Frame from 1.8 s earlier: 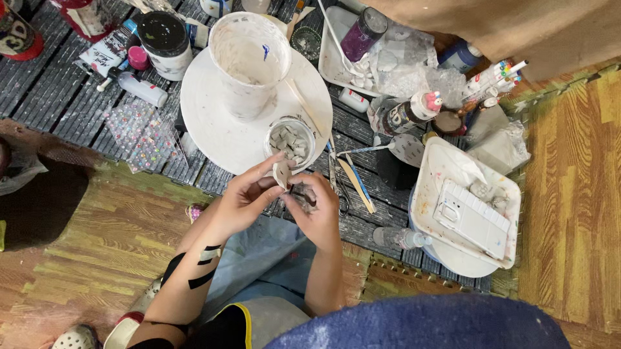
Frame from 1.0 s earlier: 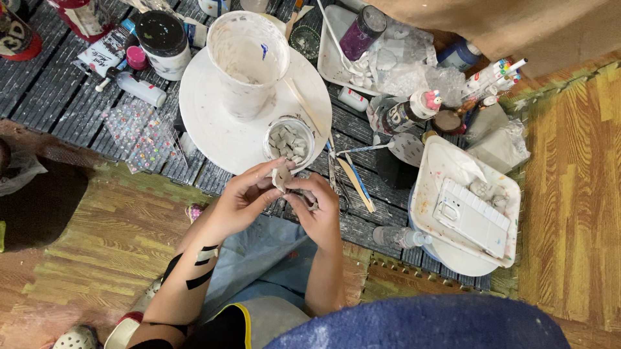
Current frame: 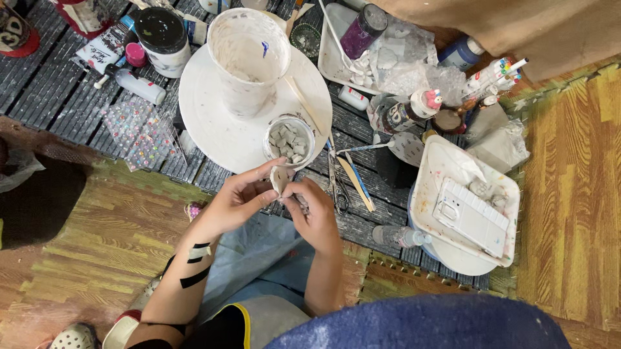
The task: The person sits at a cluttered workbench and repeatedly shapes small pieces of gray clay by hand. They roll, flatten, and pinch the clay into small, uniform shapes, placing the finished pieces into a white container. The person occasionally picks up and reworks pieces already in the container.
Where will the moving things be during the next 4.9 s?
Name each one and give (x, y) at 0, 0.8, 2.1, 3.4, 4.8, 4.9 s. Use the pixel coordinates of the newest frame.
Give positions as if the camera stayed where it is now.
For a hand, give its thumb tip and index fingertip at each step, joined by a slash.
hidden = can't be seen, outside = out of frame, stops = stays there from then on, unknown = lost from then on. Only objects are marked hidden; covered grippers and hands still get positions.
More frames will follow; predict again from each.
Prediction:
flat pale gray clay piece: (278, 178) (273, 177) (272, 170) (248, 153) (37, 216) outside
left hand: (274, 195)/(283, 159) (269, 192)/(276, 158) (269, 186)/(273, 154) (246, 168)/(242, 132) (33, 234)/(10, 202) outside
right hand: (283, 198)/(289, 193) (279, 196)/(285, 187) (286, 181)/(291, 177) (298, 179)/(290, 184) (102, 229)/(98, 213) (20, 235)/(14, 224)

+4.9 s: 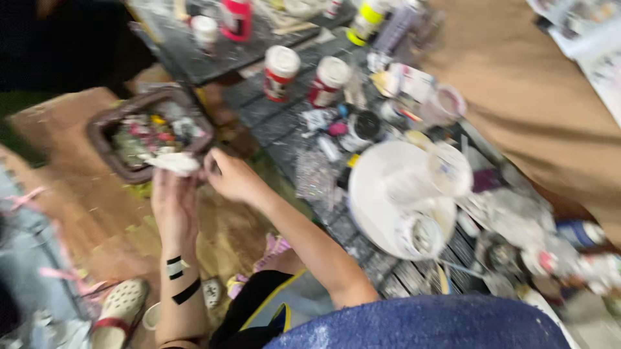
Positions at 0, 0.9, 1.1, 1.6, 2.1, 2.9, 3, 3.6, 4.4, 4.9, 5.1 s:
flat pale gray clay piece: (176, 163) (360, 163) (437, 145) (445, 136) (444, 138) (451, 131) (446, 130) (443, 123) (442, 129) (445, 127) (455, 133)
left hand: (173, 173)/(172, 155) (350, 175)/(355, 148) (429, 150)/(433, 132) (439, 141)/(435, 131) (438, 146)/(439, 134) (445, 137)/(438, 128) (445, 139)/(437, 129) (444, 137)/(439, 123) (446, 140)/(442, 118) (450, 137)/(446, 125) (457, 143)/(455, 130)
right hand: (210, 174)/(211, 166) (364, 174)/(369, 158) (433, 158)/(443, 146) (444, 142)/(453, 135) (445, 145)/(453, 131) (448, 141)/(457, 124) (445, 142)/(453, 126) (445, 142)/(449, 120) (453, 144)/(447, 124) (459, 137)/(461, 122) (460, 139)/(468, 126)

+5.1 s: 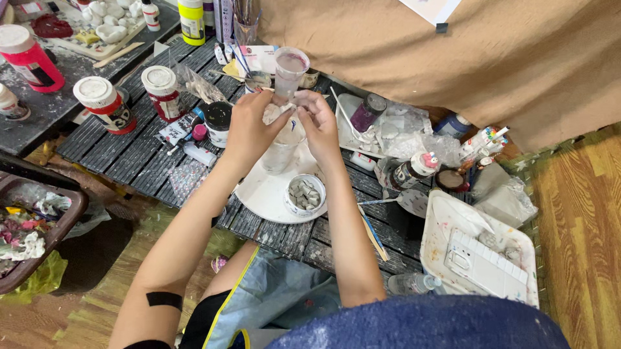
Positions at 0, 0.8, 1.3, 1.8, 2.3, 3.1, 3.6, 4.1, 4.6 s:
flat pale gray clay piece: (286, 107) (284, 105) (280, 106) (279, 108) (276, 107) (281, 119) (281, 119) (286, 120) (288, 123)
left hand: (288, 114)/(278, 105) (289, 109)/(279, 106) (288, 108)/(275, 108) (285, 110)/(273, 108) (284, 110)/(272, 107) (285, 122)/(275, 118) (285, 123)/(273, 119) (284, 124)/(275, 123) (283, 129)/(275, 123)
right hand: (299, 110)/(298, 96) (297, 110)/(300, 106) (296, 109)/(300, 104) (292, 111)/(294, 110) (294, 111)/(296, 107) (311, 134)/(311, 123) (295, 121)/(296, 116) (293, 124)/(294, 118) (293, 124)/(293, 113)

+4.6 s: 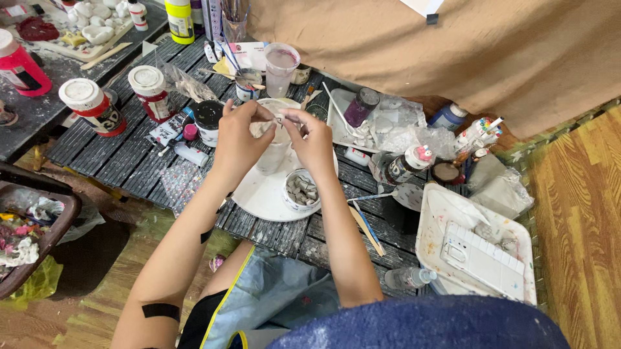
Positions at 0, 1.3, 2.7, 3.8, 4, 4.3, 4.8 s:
small white clay chunk: hidden hidden (359, 135) (275, 121) (274, 122) (272, 123) (259, 120)
left hand: (272, 127)/(264, 121) (276, 127)/(268, 117) (256, 183)/(236, 164) (274, 122)/(267, 107) (270, 125)/(262, 117) (269, 127)/(262, 126) (259, 124)/(252, 119)
right hand: (283, 122)/(283, 110) (281, 126)/(278, 116) (357, 137)/(360, 132) (274, 132)/(272, 113) (274, 133)/(269, 114) (272, 133)/(267, 113) (275, 130)/(271, 117)

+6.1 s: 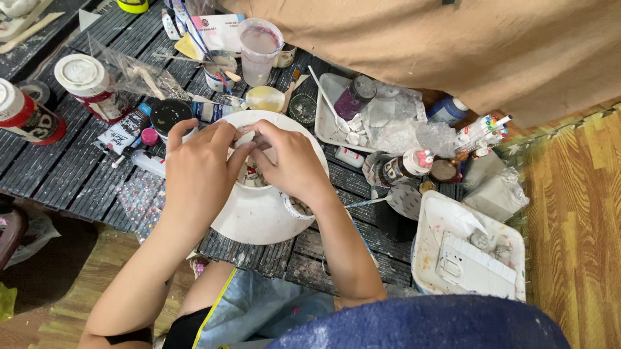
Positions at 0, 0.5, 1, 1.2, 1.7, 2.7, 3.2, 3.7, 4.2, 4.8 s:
white clay piece with red-pink patch: hidden hidden hidden hidden hidden (349, 133) (308, 138) (275, 159) (274, 157) (267, 165)
left hand: (250, 146)/(233, 140) (253, 148)/(235, 143) (248, 146)/(233, 144) (248, 145)/(234, 145) (247, 161)/(242, 141) (255, 175)/(258, 162) (275, 175)/(271, 150) (265, 171)/(265, 165) (259, 166)/(256, 159) (238, 155)/(233, 151)
right hand: (254, 153)/(248, 130) (253, 150)/(258, 143) (253, 147)/(255, 136) (253, 146)/(254, 135) (269, 147)/(260, 124) (348, 136)/(353, 132) (315, 140)/(316, 130) (281, 162)/(281, 148) (275, 164)/(278, 150) (275, 168)/(275, 156)

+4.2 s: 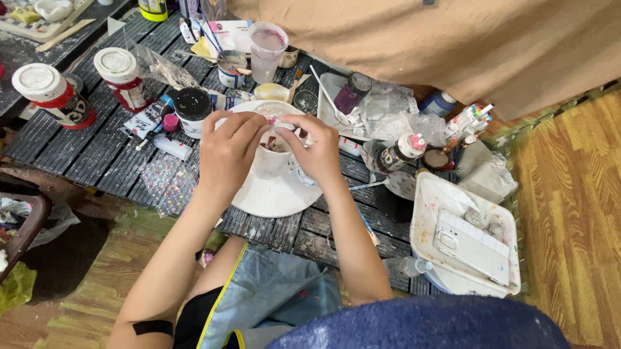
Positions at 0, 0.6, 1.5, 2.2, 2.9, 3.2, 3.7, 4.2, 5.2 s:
white clay piece with red-pink patch: (279, 123) (273, 133) (271, 131) (272, 181) (276, 215) (273, 215) (269, 212) (266, 213) (100, 253)
left hand: (266, 129)/(264, 122) (248, 121)/(244, 117) (263, 125)/(258, 122) (271, 195)/(260, 166) (268, 223)/(279, 205) (268, 222)/(282, 203) (264, 224)/(276, 205) (250, 214)/(268, 207) (92, 263)/(106, 244)
right hand: (279, 132)/(282, 120) (280, 136)/(280, 125) (281, 149)/(286, 146) (278, 189)/(286, 201) (276, 221)/(277, 203) (281, 214)/(283, 203) (276, 216)/(275, 206) (282, 213)/(281, 210) (147, 238)/(142, 235)

